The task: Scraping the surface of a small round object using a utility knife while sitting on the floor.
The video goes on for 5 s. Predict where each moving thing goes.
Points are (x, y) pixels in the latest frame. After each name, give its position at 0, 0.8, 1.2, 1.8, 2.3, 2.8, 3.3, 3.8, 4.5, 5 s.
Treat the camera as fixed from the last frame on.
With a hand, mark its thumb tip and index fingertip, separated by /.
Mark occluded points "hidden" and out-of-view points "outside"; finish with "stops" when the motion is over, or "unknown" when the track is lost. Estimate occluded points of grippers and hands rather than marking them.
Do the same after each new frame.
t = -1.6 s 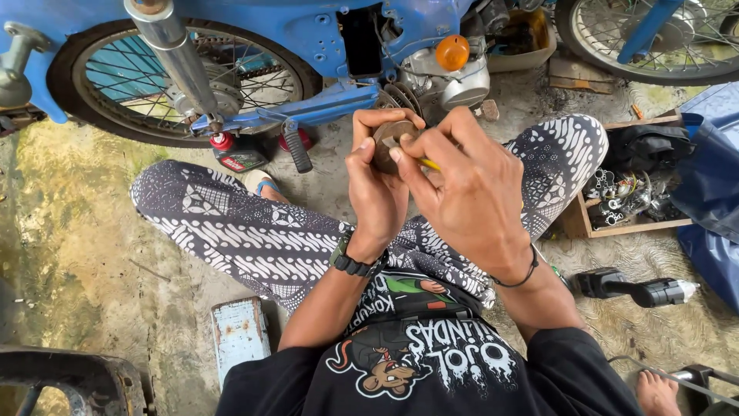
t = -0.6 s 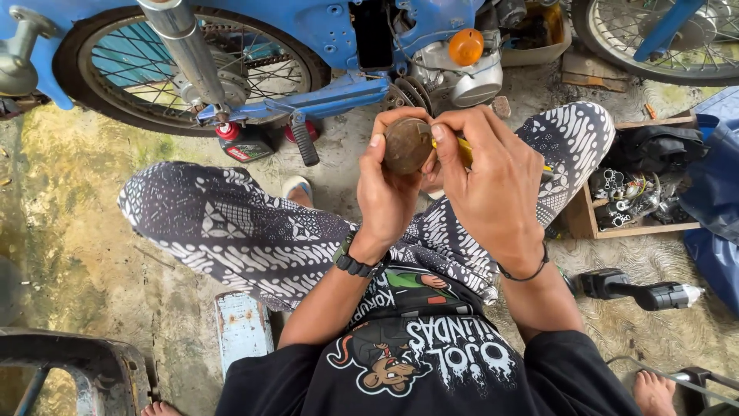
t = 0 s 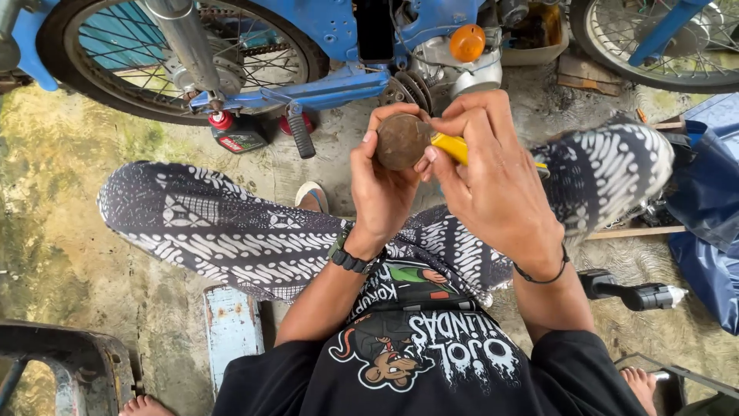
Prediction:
round brown metal piston: (401, 141) (401, 153) (401, 157) (399, 159) (395, 161) (393, 162) (394, 162) (391, 162) (383, 160) (382, 160)
yellow and grey utility knife: (471, 154) (475, 148) (483, 153) (485, 154) (480, 156) (479, 163) (483, 164) (482, 162) (472, 172) (472, 178)
left hand: (373, 132)/(411, 112) (375, 138)/(410, 124) (376, 141)/(410, 128) (375, 143)/(410, 131) (372, 146)/(407, 134) (370, 146)/(406, 135) (369, 146)/(404, 134) (365, 146)/(403, 135) (355, 140)/(395, 130) (353, 143)/(392, 130)
right hand: (432, 151)/(445, 127) (428, 146)/(434, 126) (426, 146)/(434, 128) (424, 140)/(434, 126) (421, 144)/(423, 139) (418, 147)/(418, 136) (424, 147)/(422, 135) (423, 149)/(421, 138) (411, 162)/(408, 155) (410, 165)/(410, 156)

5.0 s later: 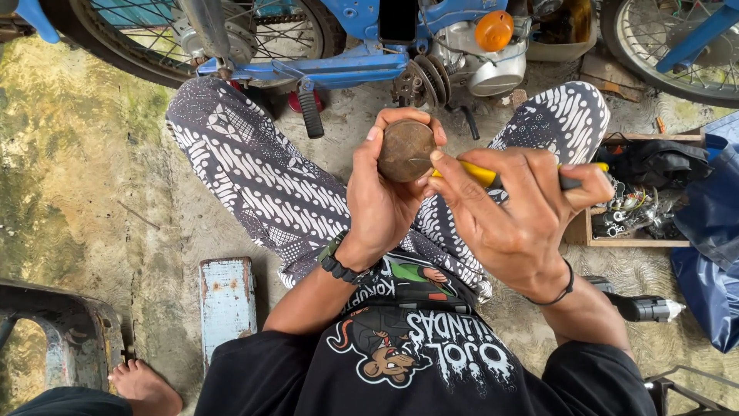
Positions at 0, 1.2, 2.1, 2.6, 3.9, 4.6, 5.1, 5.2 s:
right hand: (433, 158)/(435, 149) (434, 159)/(430, 147) (429, 160)/(427, 148) (434, 152)/(434, 140) (431, 150)/(433, 136) (435, 142)/(432, 132) (434, 140)/(431, 128) (427, 150)/(425, 142)

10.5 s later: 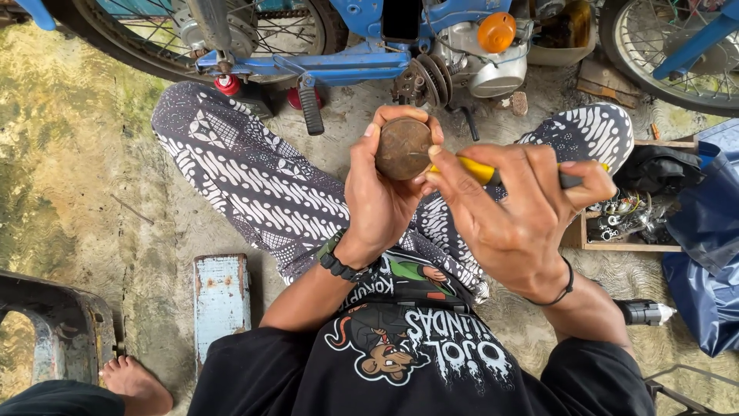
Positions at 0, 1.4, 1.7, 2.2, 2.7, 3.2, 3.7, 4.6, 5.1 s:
round brown metal piston: (403, 148) (405, 148) (403, 148) (419, 147) (436, 148) (422, 148) (415, 150) stops
yellow and grey utility knife: (498, 176) (506, 173) (501, 179) (520, 182) (534, 189) (521, 180) (516, 176) (518, 166) (513, 169)
left hand: (374, 125)/(417, 117) (375, 124)/(419, 117) (375, 125)/(416, 118) (390, 119)/(434, 114) (409, 119)/(456, 119) (397, 121)/(441, 117) (388, 123)/(432, 119) (384, 124)/(427, 120) (381, 124)/(426, 118)
right hand: (439, 156)/(436, 145) (444, 155)/(445, 142) (438, 156)/(440, 144) (469, 158)/(458, 146) (480, 164)/(475, 156) (468, 160)/(459, 142) (455, 156)/(456, 145) (458, 149)/(454, 135) (455, 149)/(450, 136)

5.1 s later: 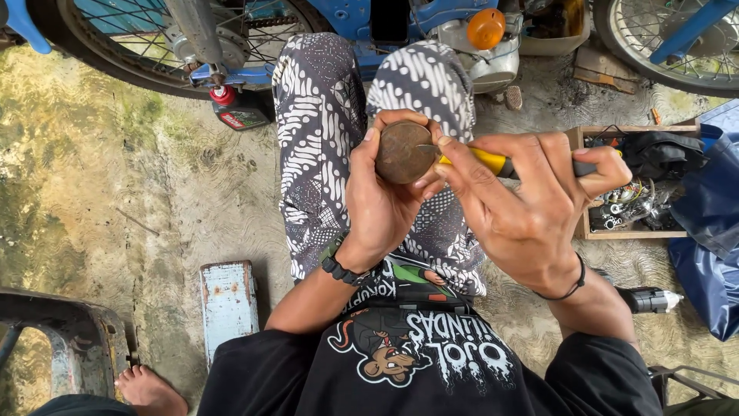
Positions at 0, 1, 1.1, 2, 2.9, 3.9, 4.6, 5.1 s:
round brown metal piston: (405, 151) (396, 166) (394, 169) (389, 170) (400, 165) (398, 161) stops
yellow and grey utility knife: (508, 166) (499, 182) (497, 185) (490, 184) (497, 180) (495, 186) (494, 184) (484, 189)
left hand: (375, 129)/(419, 121) (370, 144)/(408, 134) (368, 147)/(406, 139) (361, 150)/(402, 139) (372, 143)/(413, 133) (369, 138)/(413, 129) (366, 134)/(409, 125) (363, 137)/(404, 128)
right hand: (450, 150)/(444, 138) (440, 174)/(438, 160) (439, 178)/(436, 165) (429, 175)/(428, 161) (436, 175)/(437, 160) (436, 166)/(434, 158) (433, 160)/(435, 152) (422, 176)/(425, 163)

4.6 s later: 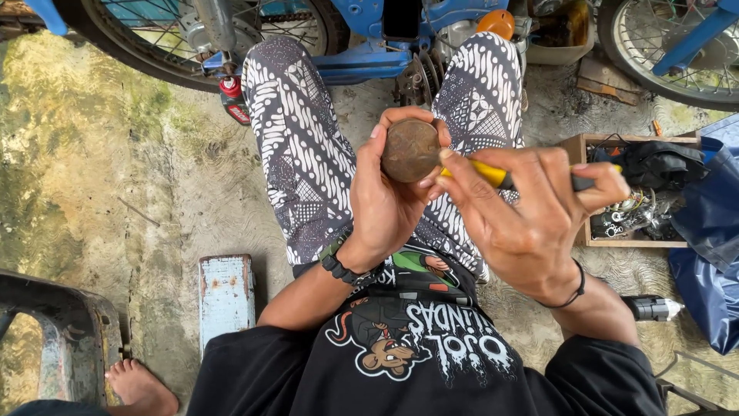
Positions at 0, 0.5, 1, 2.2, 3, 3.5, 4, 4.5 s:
round brown metal piston: (410, 150) (407, 151) (406, 152) (407, 151) (378, 148) (383, 145) (387, 153) (392, 145)
yellow and grey utility knife: (508, 179) (497, 184) (497, 184) (505, 170) (562, 118) (518, 169) (520, 153) (474, 172)
left hand: (381, 125)/(425, 117) (378, 128)/(420, 119) (379, 129)/(421, 120) (381, 129)/(421, 120) (349, 132)/(386, 118) (352, 131)/(393, 113) (353, 128)/(398, 119) (360, 127)/(401, 110)
right hand: (447, 154)/(450, 145) (434, 169)/(439, 156) (433, 169)/(435, 156) (443, 150)/(442, 140) (545, 98)/(541, 104) (528, 165)/(526, 163) (526, 141)/(508, 124) (439, 167)/(455, 145)

